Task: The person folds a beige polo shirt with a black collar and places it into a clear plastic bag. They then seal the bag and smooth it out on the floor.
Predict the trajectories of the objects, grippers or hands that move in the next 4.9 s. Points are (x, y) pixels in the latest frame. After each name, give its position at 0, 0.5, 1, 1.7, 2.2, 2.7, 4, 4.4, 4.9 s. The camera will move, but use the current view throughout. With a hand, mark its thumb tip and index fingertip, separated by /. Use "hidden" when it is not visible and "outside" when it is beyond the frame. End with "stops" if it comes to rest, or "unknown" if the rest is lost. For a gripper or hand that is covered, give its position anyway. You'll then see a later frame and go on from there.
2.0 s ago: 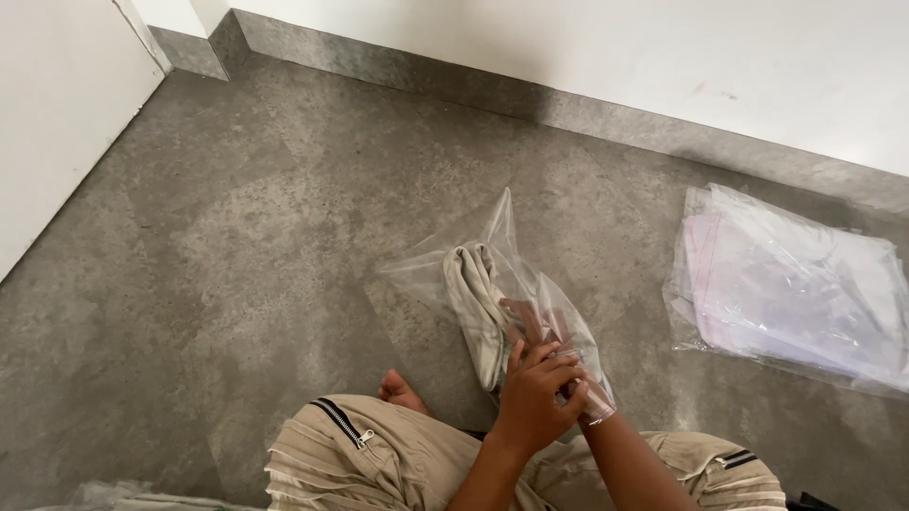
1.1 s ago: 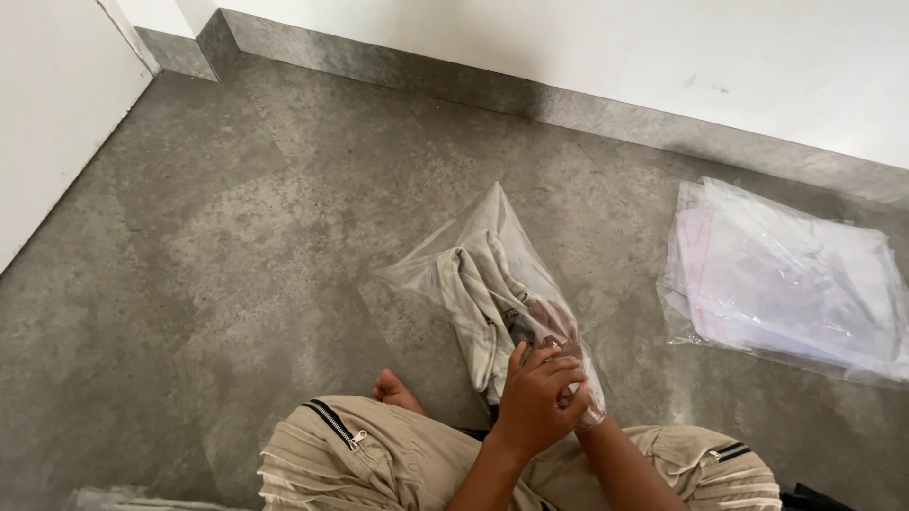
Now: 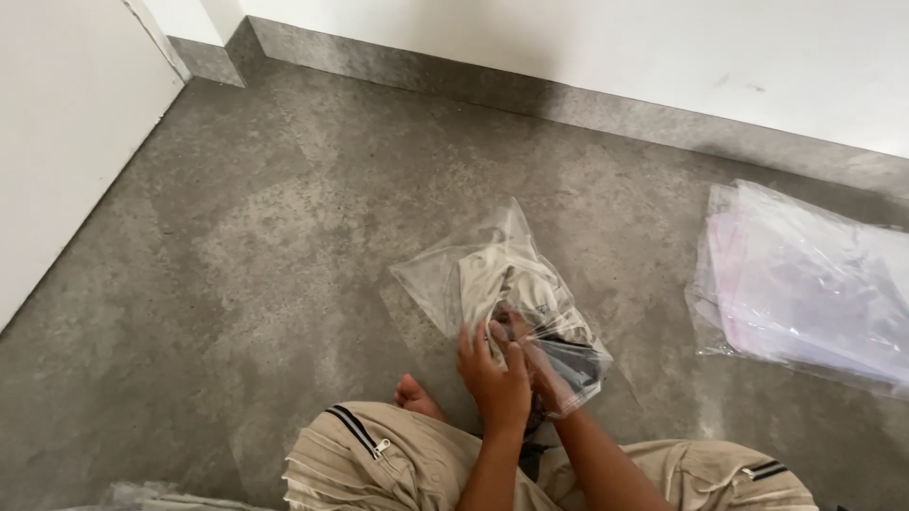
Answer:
beige polo shirt with black collar: (525, 319) (520, 317) (508, 311) (507, 316) (512, 307) (545, 301) (503, 302) (515, 303) (507, 302)
clear plastic bag: (506, 304) (502, 305) (498, 302) (503, 309) (505, 296) (532, 293) (498, 296) (507, 298) (500, 297)
left hand: (509, 348)/(486, 321) (482, 348)/(443, 341) (476, 343)/(442, 338) (461, 317)/(434, 326) (473, 323)/(453, 324) (539, 347)/(503, 311) (560, 361)/(560, 329) (577, 353)/(575, 320) (574, 342)/(565, 308)
right hand: (511, 335)/(490, 316) (481, 319)/(467, 312) (452, 328)/(445, 296) (568, 432)/(557, 410) (609, 353)/(607, 341) (599, 359)/(589, 374) (567, 377)/(571, 384) (577, 362)/(581, 380) (575, 372)/(579, 384)

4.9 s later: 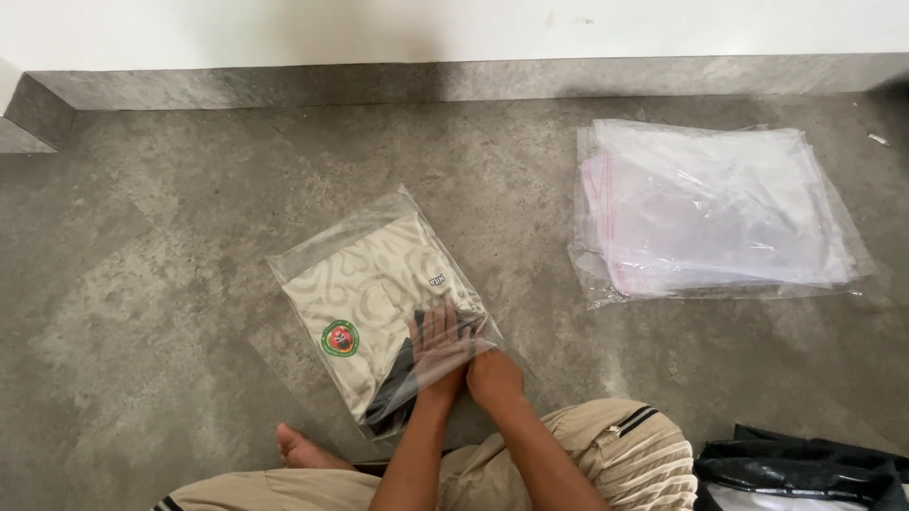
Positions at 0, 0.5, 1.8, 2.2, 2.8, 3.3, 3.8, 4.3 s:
beige polo shirt with black collar: (381, 315) (381, 311) (386, 320) (387, 316) (406, 325) (414, 310) (415, 301) (419, 286)
clear plastic bag: (384, 308) (384, 304) (386, 319) (388, 313) (411, 326) (419, 322) (420, 317) (426, 311)
left hand: (473, 331)/(453, 301) (483, 319)/(455, 293) (481, 419)/(481, 391) (347, 363)/(324, 375) (364, 355)/(346, 360) (374, 359)/(351, 371) (379, 368)/(363, 379) (381, 369)/(367, 381)
right hand: (476, 363)/(484, 374) (476, 365)/(483, 373) (492, 394)/(492, 407) (484, 320)/(496, 309) (492, 351)/(503, 351) (497, 373)/(505, 373) (492, 376)/(500, 381) (499, 371)/(505, 373)

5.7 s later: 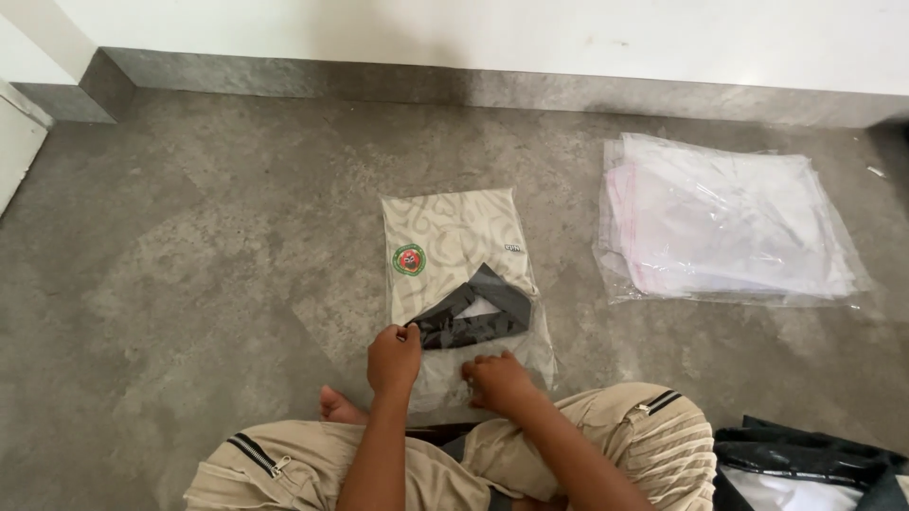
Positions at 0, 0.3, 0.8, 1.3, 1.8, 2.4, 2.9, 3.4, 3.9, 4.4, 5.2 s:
beige polo shirt with black collar: (456, 268) (455, 269) (459, 282) (457, 266) (459, 268) (456, 284) (456, 287) (452, 289) (456, 299) (518, 267) (477, 319)
clear plastic bag: (462, 292) (460, 291) (462, 308) (461, 295) (458, 294) (449, 305) (448, 309) (443, 310) (446, 319) (509, 288) (476, 335)
left hand: (410, 330)/(414, 344) (414, 337)/(407, 345) (408, 360)/(404, 368) (403, 342)/(385, 344) (466, 339)/(450, 306) (503, 382)/(481, 340) (504, 375)/(481, 346) (513, 301)/(486, 298) (502, 308)/(489, 301) (469, 278)/(474, 271) (427, 349)/(405, 358)
right hand: (473, 399)/(468, 381) (471, 380)/(473, 372) (525, 351)/(529, 359) (526, 331)/(534, 327) (514, 314)/(515, 315) (509, 318)/(527, 319) (508, 325)/(518, 322) (552, 296)/(514, 320) (520, 319)/(509, 319) (567, 281)/(535, 284) (538, 345)/(548, 327)

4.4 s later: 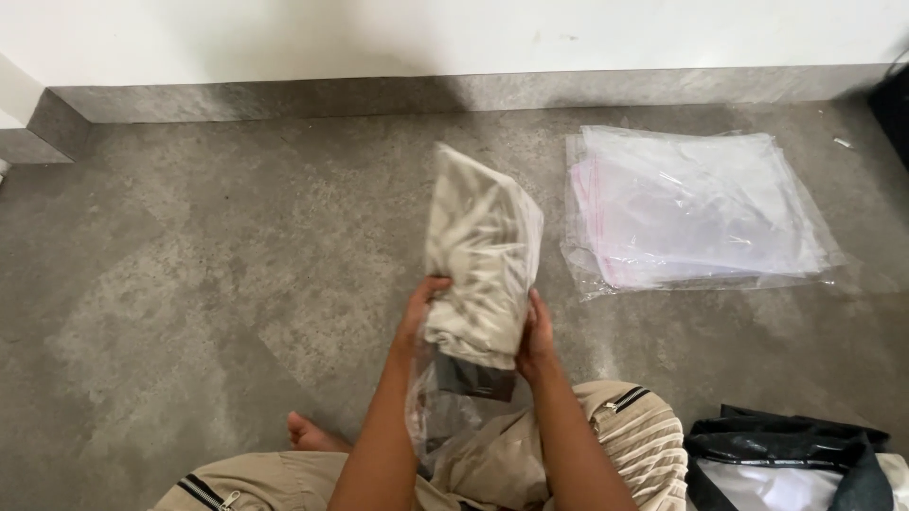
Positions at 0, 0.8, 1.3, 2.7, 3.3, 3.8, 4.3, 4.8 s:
beige polo shirt with black collar: (480, 273) (445, 328) (437, 295) (435, 287) (428, 266) (426, 263) (427, 260) (429, 270)
clear plastic bag: (476, 294) (447, 344) (441, 320) (437, 316) (431, 280) (428, 265) (427, 260) (429, 270)
left hand: (436, 287)/(443, 278) (396, 363)/(378, 373) (392, 343)/(371, 354) (390, 365)/(377, 371) (367, 341)/(356, 327) (368, 332)/(366, 321) (365, 313)/(370, 318) (358, 327)/(362, 332)
right hand: (528, 283)/(501, 287) (509, 349)/(521, 329) (507, 330)/(521, 322) (505, 348)/(517, 348) (514, 327)/(526, 305) (514, 310)/(516, 301) (525, 289)/(518, 297) (516, 294)/(511, 309)

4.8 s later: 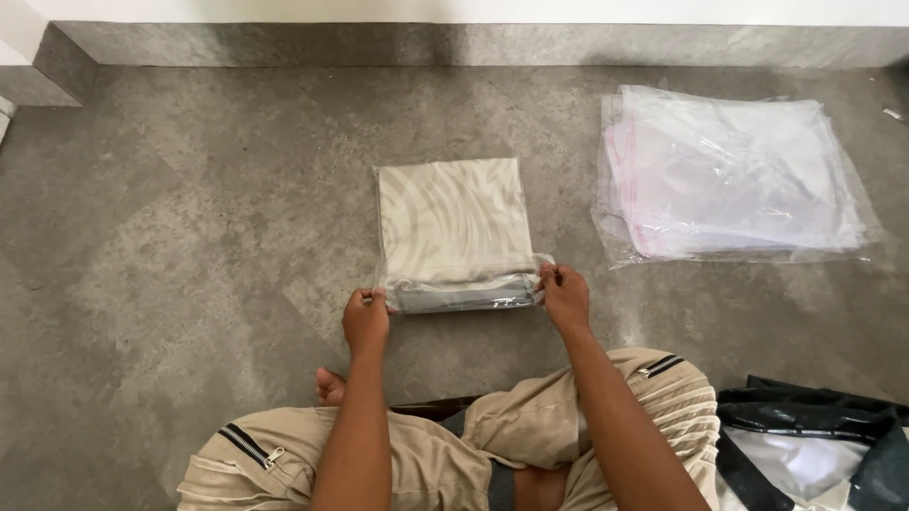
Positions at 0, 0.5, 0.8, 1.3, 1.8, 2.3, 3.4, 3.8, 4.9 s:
beige polo shirt with black collar: (456, 236) (456, 235) (456, 235) (457, 236) (456, 237) (456, 238) (456, 238) (454, 238) (460, 267)
clear plastic bag: (456, 236) (456, 235) (456, 235) (457, 236) (456, 237) (456, 238) (456, 238) (454, 238) (460, 267)
left hand: (382, 291)/(385, 296) (382, 289)/(384, 292) (383, 291)/(384, 294) (433, 292)/(430, 274) (445, 298)/(432, 274) (442, 296)/(431, 275) (445, 286)/(429, 268) (406, 275)/(397, 266) (406, 290)/(380, 277)
right hand: (545, 264)/(538, 279) (542, 260)/(536, 256) (539, 264)/(535, 262) (538, 266)/(537, 264) (490, 295)/(492, 265) (480, 303)/(487, 274) (484, 289)/(487, 273) (516, 278)/(511, 258) (515, 280)/(544, 275)

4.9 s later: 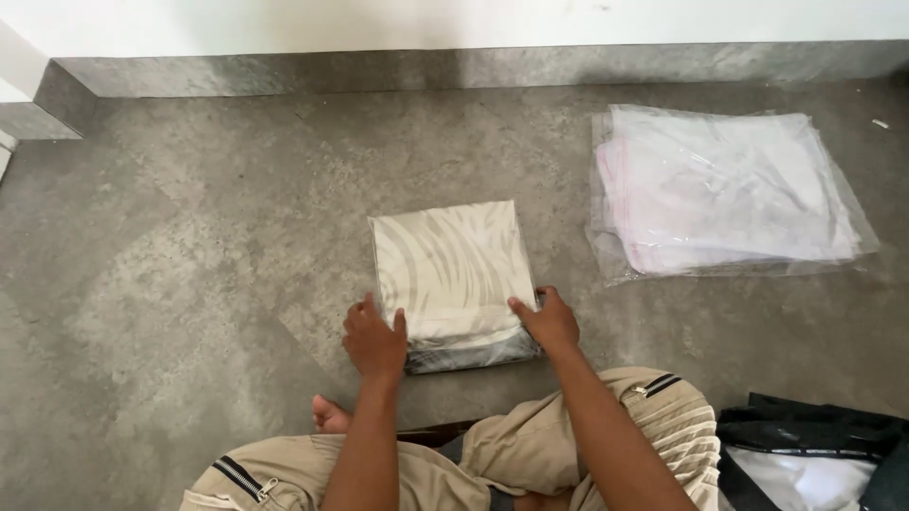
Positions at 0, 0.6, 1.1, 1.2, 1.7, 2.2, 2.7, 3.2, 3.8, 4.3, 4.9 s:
left hand: (402, 311)/(375, 299) (474, 341)/(470, 327) (463, 339)/(467, 327) (463, 341)/(467, 329) (463, 342)/(469, 328) (462, 341)/(468, 327) (462, 339)/(469, 326) (426, 335)/(429, 332) (392, 330)/(390, 331) stops
right hand: (509, 299)/(539, 292) (507, 299)/(511, 282) (485, 334)/(478, 319) (486, 337)/(478, 318) (516, 323)/(511, 316) (519, 322)/(513, 314) (492, 340)/(478, 321) (494, 339)/(480, 323) (496, 338)/(483, 322) (533, 318)/(528, 313) (527, 317)/(545, 306)

